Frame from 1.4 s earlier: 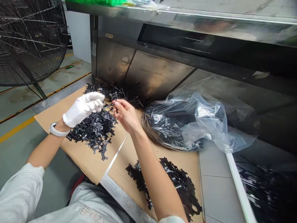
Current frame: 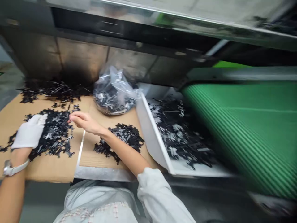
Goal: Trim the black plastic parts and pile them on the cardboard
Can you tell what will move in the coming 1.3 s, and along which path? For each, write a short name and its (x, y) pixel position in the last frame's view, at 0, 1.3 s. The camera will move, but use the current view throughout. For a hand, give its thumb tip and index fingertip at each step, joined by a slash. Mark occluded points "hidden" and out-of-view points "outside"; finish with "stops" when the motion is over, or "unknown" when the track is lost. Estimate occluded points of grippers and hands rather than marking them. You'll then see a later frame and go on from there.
black plastic sprue with parts: (70, 118) (88, 117)
left hand: (47, 118)/(49, 121) (60, 115)/(57, 124)
right hand: (69, 117)/(70, 123) (89, 123)/(90, 126)

